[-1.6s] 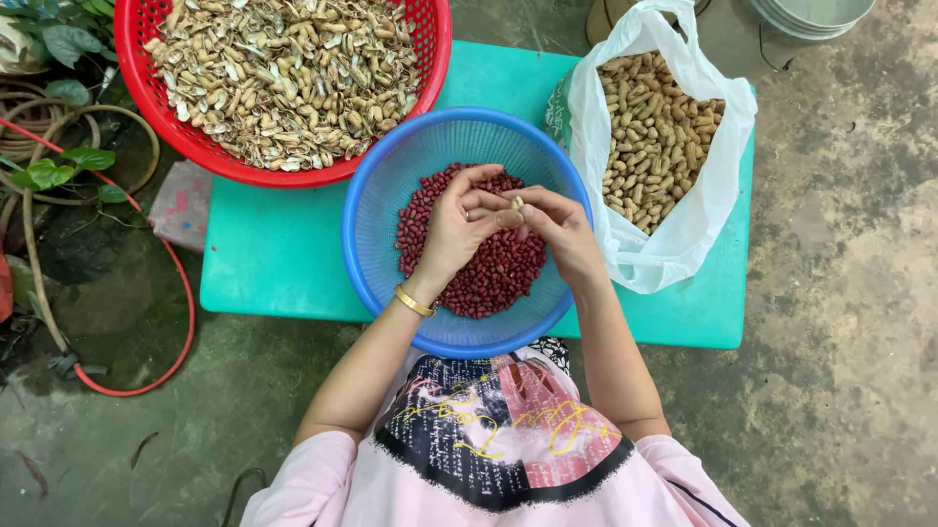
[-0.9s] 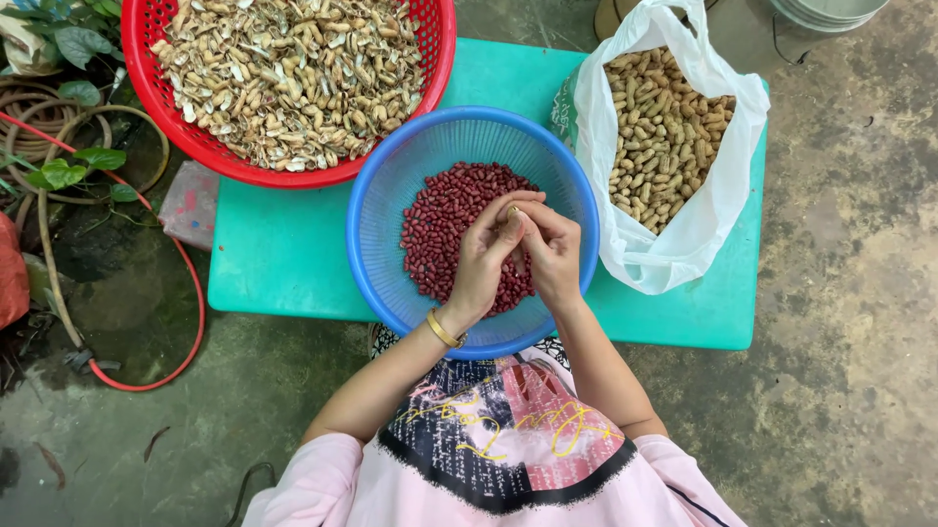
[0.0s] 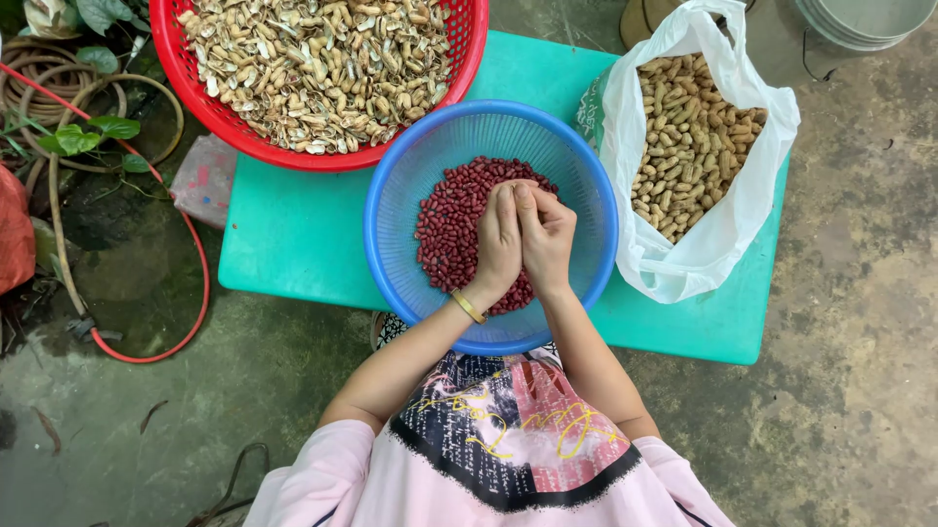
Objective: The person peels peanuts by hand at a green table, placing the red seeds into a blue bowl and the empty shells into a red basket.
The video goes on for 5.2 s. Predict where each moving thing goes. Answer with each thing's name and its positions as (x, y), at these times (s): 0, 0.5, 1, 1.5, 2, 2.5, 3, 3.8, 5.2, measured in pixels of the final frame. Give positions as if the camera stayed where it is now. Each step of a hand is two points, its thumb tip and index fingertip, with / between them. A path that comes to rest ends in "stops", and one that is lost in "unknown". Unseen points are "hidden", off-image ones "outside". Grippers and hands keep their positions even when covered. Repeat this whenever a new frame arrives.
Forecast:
left hand: (507, 191)/(530, 187) (508, 189)/(522, 170) (520, 203)/(522, 178) (521, 199)/(518, 209) (514, 193)/(523, 198) (510, 195)/(521, 196) (509, 188)/(517, 210) (507, 182)/(513, 186) (514, 212)/(520, 197)
right hand: (521, 192)/(508, 189) (523, 197)/(512, 186) (550, 195)/(544, 192) (531, 192)/(532, 204) (524, 186)/(521, 204) (523, 190)/(525, 210) (531, 196)/(530, 212) (536, 187)/(517, 186) (529, 202)/(523, 191)

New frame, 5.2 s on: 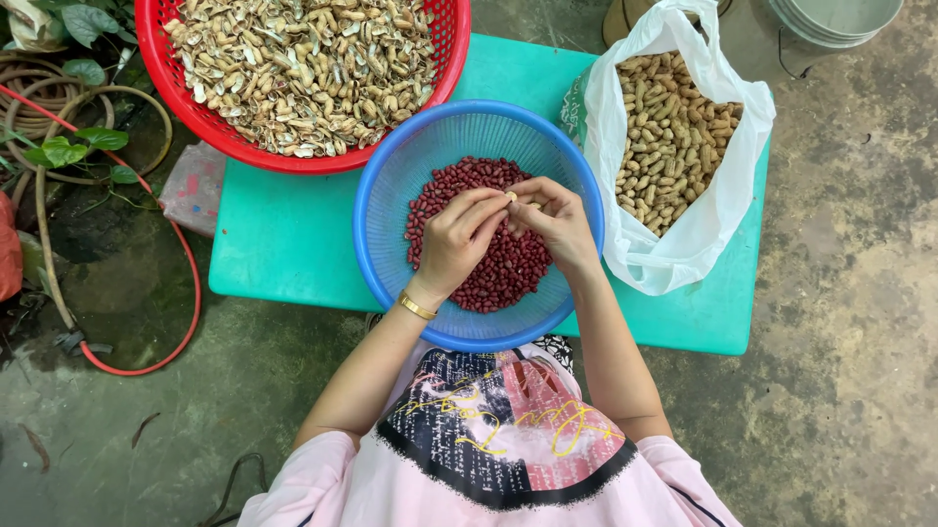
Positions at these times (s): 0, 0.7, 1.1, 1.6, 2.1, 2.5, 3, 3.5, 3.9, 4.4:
left hand: (500, 212)/(506, 196) (502, 219)/(504, 205) (492, 201)/(494, 191) (492, 200)/(500, 188) (504, 208)/(506, 200) (501, 202)/(503, 193) (478, 186)/(475, 157) (453, 207)/(455, 190) (496, 216)/(501, 202) (519, 232)/(525, 218)
right hand: (515, 201)/(509, 191) (516, 206)/(504, 193) (530, 199)/(512, 185) (520, 204)/(513, 188) (521, 208)/(511, 193) (527, 202)/(511, 187) (519, 168)/(491, 167) (433, 30)/outside (689, 103)/(683, 96) (653, 124)/(655, 117)

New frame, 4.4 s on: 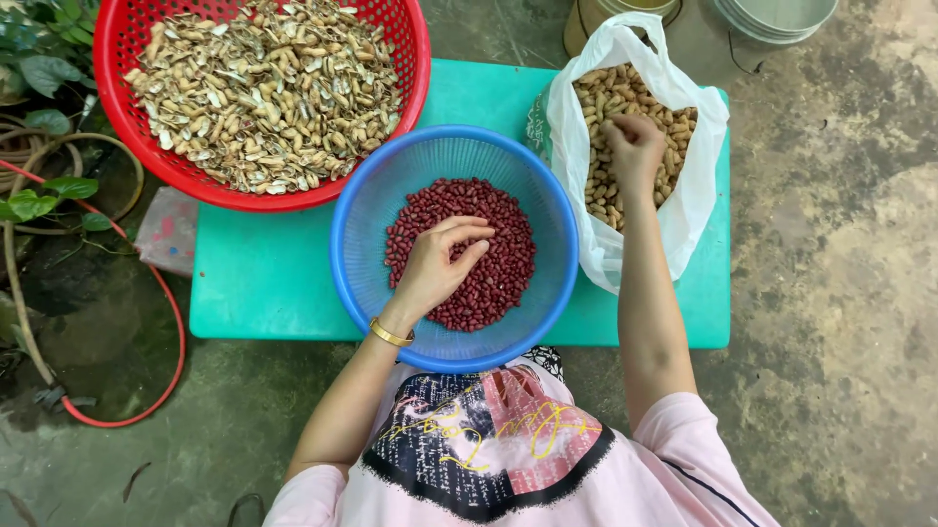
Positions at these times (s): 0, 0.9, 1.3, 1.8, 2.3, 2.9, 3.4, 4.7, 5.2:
peanut pod: hidden (483, 223) (485, 223) (481, 215) (477, 212) (412, 124) hidden hidden hidden
left hand: (486, 247)/(491, 233) (485, 229)/(493, 201) (469, 222)/(492, 203) (473, 219)/(492, 202) (470, 195)/(480, 175) (390, 183)/(392, 159) (453, 200)/(455, 181) (495, 217)/(498, 205) (498, 232)/(498, 221)
right hand: (609, 126)/(610, 119) (486, 233)/(479, 221) (486, 229)/(480, 226) (485, 210)/(478, 223) (491, 202)/(478, 196) (441, 99)/(410, 101) (647, 118)/(644, 115) (498, 231)/(506, 221) (511, 233)/(507, 217)

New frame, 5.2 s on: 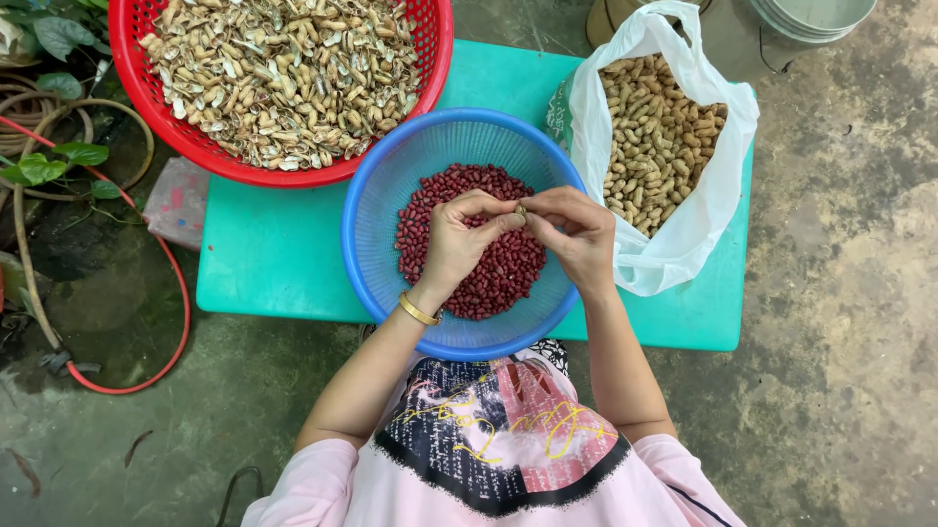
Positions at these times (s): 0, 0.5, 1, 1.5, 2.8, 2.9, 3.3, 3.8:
peanut pod: hidden hidden hidden hidden hidden hidden (633, 156) (531, 193)
left hand: (518, 218)/(518, 207) (511, 214)/(513, 203) (505, 213)/(506, 200) (506, 202)/(507, 188) (347, 52)/(312, 22) (349, 57)/(288, 26) (506, 171)/(513, 152) (526, 201)/(530, 187)
right hand: (531, 220)/(528, 204) (523, 213)/(525, 210) (517, 210)/(518, 198) (530, 200)/(530, 193) (661, 157)/(660, 151) (653, 156)/(655, 148) (639, 163)/(641, 154) (540, 203)/(543, 195)

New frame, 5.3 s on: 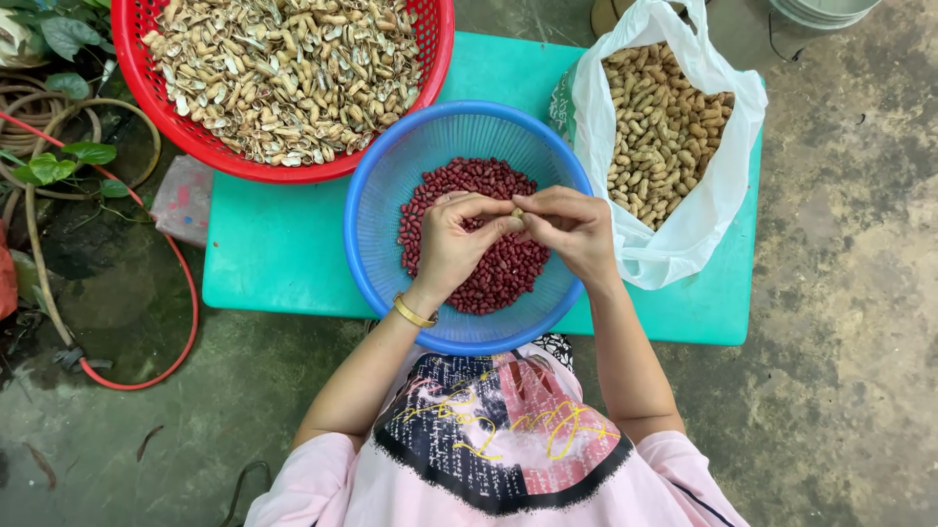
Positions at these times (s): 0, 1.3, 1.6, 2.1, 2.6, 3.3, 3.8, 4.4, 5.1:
peanut pod: (517, 214) (516, 201) (423, 113) hidden hidden hidden hidden hidden hidden
peanut pod: hidden hidden hidden hidden (546, 200) (522, 197) (520, 199) (511, 201) hidden
left hand: (520, 220)/(513, 209) (522, 209)/(524, 192) (435, 120)/(421, 94) (483, 168)/(483, 143) (535, 206)/(535, 181) (511, 210)/(506, 185) (520, 205)/(526, 188) (508, 191)/(523, 177) (499, 186)/(517, 182)
right hand: (528, 217)/(521, 200) (530, 198)/(527, 197) (641, 174)/(636, 169) (626, 159)/(631, 148) (556, 202)/(544, 195) (522, 205)/(516, 197) (526, 202)/(514, 198) (520, 195)/(514, 191) (505, 191)/(509, 185)

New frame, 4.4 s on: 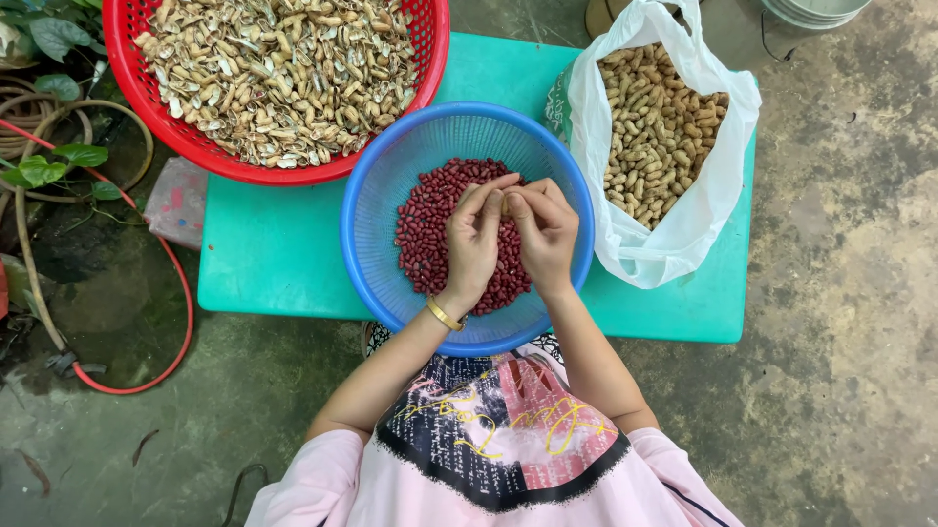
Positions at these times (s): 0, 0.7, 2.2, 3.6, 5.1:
left hand: (501, 194)/(516, 179) (492, 189)/(509, 184) (511, 188)/(512, 167) (520, 196)/(529, 185) (522, 223)/(517, 209)
right hand: (512, 197)/(507, 194) (498, 194)/(502, 188) (529, 206)/(529, 188) (655, 147)/(659, 140) (541, 203)/(526, 215)

